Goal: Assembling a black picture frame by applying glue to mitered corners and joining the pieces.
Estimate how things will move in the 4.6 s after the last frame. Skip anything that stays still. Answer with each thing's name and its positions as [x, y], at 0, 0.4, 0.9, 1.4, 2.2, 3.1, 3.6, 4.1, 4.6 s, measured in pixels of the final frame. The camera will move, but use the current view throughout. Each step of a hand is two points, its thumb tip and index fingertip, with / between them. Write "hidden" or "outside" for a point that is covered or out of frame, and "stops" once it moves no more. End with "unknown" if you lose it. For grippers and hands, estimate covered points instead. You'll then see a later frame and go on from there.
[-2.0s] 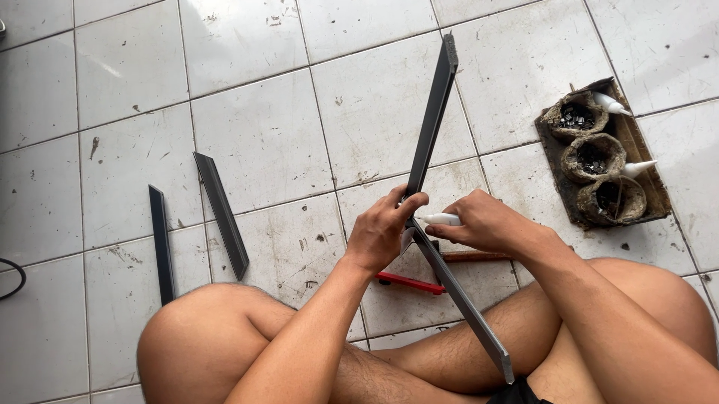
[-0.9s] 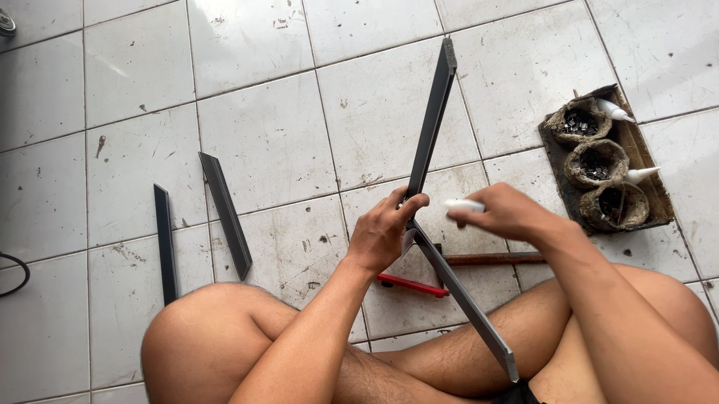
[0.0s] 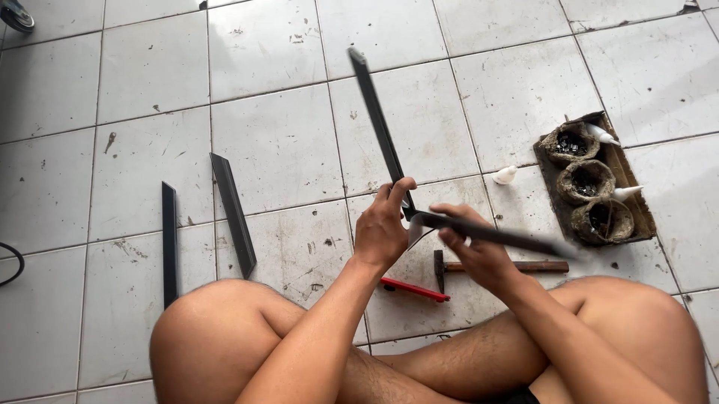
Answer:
L-shaped black frame half: [412, 215] [440, 214] [445, 216] [445, 215] [445, 213] stops
left hand: [415, 218]/[414, 188] [408, 178]/[388, 176] [415, 179]/[403, 180] [415, 184]/[403, 184] [410, 185]/[400, 184] [412, 188]/[400, 185] [410, 185]/[399, 185] [411, 187]/[404, 189] [411, 186]/[404, 189]
right hand: [437, 227]/[432, 205] [478, 177]/[456, 180] [474, 175]/[454, 181] [473, 176]/[454, 180] [487, 160]/[442, 174] [459, 177]/[430, 190] [482, 170]/[443, 179] [511, 156]/[491, 190] [477, 166]/[446, 182]

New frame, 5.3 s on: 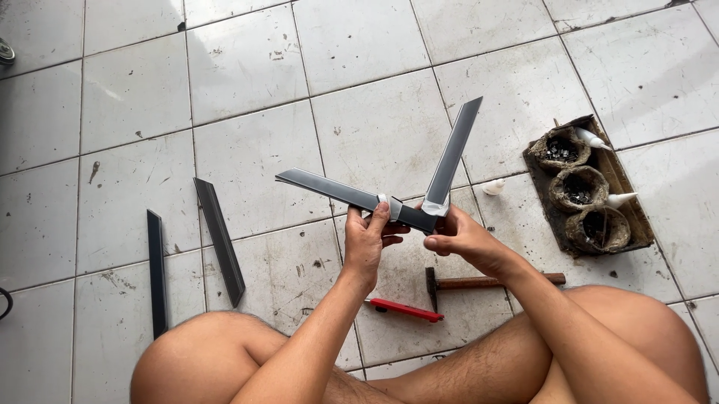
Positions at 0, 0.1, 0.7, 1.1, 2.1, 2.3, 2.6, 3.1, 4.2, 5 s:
L-shaped black frame half: [426, 223] [427, 224] [435, 232] [435, 232] [426, 226] [413, 215] [411, 203] [433, 218] [414, 232] [416, 222]
left hand: [385, 201]/[377, 204] [389, 203]/[380, 202] [398, 209]/[391, 210] [399, 209]/[389, 208] [402, 213]/[386, 201] [400, 203]/[379, 202] [376, 202]/[366, 200] [391, 210]/[383, 205] [372, 213]/[366, 219] [2, 279]/[21, 263]
right hand: [420, 240]/[418, 217] [425, 227]/[425, 222] [443, 199]/[440, 223] [436, 200]/[443, 224] [436, 199]/[428, 213] [418, 222]/[416, 205] [422, 238]/[424, 201] [431, 205]/[434, 193] [428, 216]/[424, 232] [336, 294]/[348, 300]

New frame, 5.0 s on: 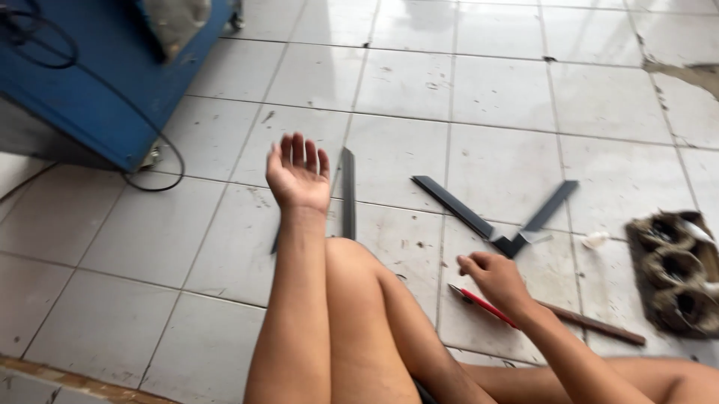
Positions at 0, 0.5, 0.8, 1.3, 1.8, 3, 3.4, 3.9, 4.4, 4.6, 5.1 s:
black mitered frame strip: [277, 236] [277, 236] [293, 202] [355, 174] [500, 243] [459, 242] [461, 246] [446, 237] [493, 236] [477, 265] [451, 248]
black mitered frame strip: [348, 200] [348, 186] [356, 173] [453, 221] [548, 238] [529, 251] [539, 256] [509, 249] [512, 242] [520, 243] [567, 226]
left hand: [274, 143]/[286, 139] [292, 164]/[303, 167] [307, 184]/[290, 178] [357, 183]/[353, 178] [527, 261]/[523, 244] [502, 252]/[493, 236] [500, 255]/[496, 241] [488, 245]/[482, 231] [513, 250]/[501, 243] [508, 246]/[502, 246] [482, 256]/[491, 259]
right hand: [460, 259]/[460, 272] [335, 232]/[340, 224] [349, 199]/[368, 179] [455, 263]/[452, 247] [517, 293]/[520, 271] [567, 268]/[579, 271] [539, 268]/[556, 256] [533, 289]/[533, 268] [522, 282]/[527, 285] [519, 283]/[531, 297] [536, 263]/[528, 260]

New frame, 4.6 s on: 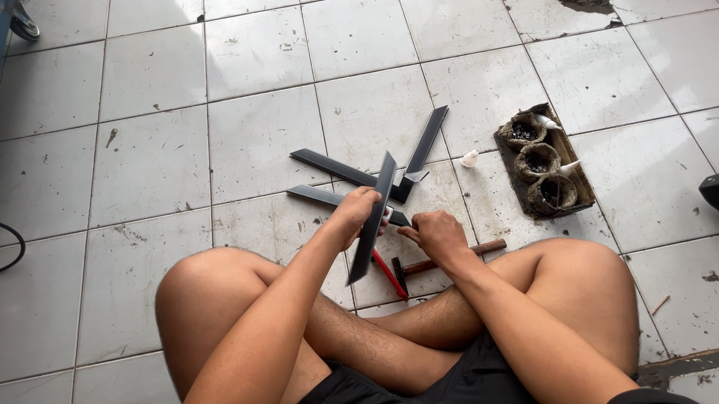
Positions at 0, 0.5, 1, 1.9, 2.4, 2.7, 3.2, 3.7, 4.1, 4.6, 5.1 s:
black mitered frame strip: [372, 219] [345, 211] [361, 165] [364, 167] [380, 166] [433, 173] [420, 155] [415, 160] [413, 161] [415, 164] [418, 165]
black mitered frame strip: [347, 204] [332, 191] [332, 191] [332, 191] [332, 191] [354, 194] [350, 187] [349, 173] [351, 176] stops
left hand: [381, 195]/[382, 195] [365, 213]/[377, 211] [384, 174]/[365, 182] [389, 201]/[384, 194] [398, 195]/[384, 180] [397, 221]/[395, 194] [388, 226]/[393, 200] [397, 221]/[399, 206] [397, 221]/[398, 209] [401, 225]/[401, 212] [402, 225]/[400, 213]
right hand: [404, 225]/[419, 234] [405, 204]/[405, 201] [399, 207]/[387, 213] [391, 218]/[394, 204] [396, 220]/[393, 217] [421, 205]/[423, 211] [420, 191]/[424, 197] [417, 200]/[423, 193] [416, 203]/[420, 207] [418, 206]/[421, 220] [419, 207]/[424, 225]

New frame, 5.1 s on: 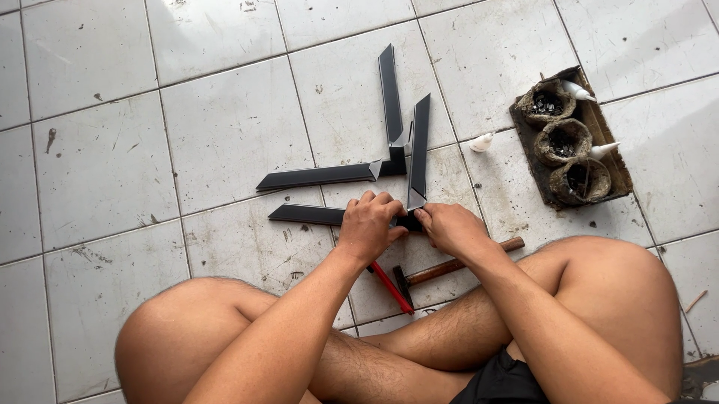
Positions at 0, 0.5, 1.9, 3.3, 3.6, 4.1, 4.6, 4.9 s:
left hand: [402, 232]/[400, 218] [399, 230]/[399, 213] [400, 230]/[400, 216] [402, 232]/[407, 213] [404, 234]/[420, 214] [406, 235]/[420, 218] [406, 234]/[422, 212] [406, 234]/[422, 212]
right hand: [421, 210]/[427, 229] [418, 209]/[425, 221] [418, 210]/[426, 228] [417, 211]/[425, 227] [418, 226]/[426, 239] stops

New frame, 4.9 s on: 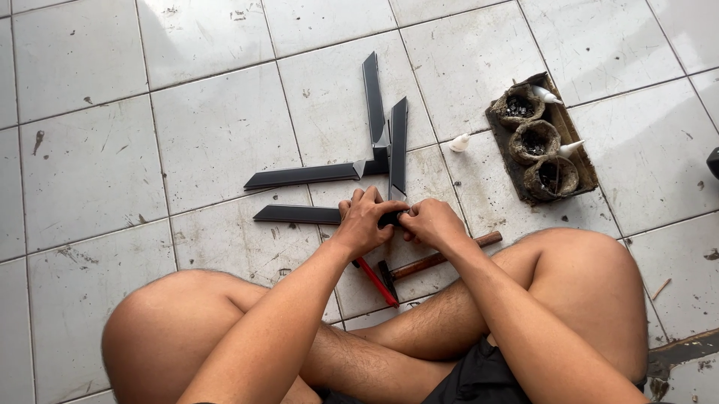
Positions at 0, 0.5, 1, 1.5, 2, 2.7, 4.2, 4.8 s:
small white glue bottle: [458, 144] [458, 144] [458, 144] [458, 144] [458, 144] [458, 144] [471, 153] [468, 183]
right hand: [401, 218]/[408, 234] [398, 212]/[406, 232] [408, 229]/[408, 235] [406, 220]/[408, 234] [403, 220]/[408, 234] [405, 228]/[409, 237] [477, 153]/[474, 152] [472, 188]/[472, 183]

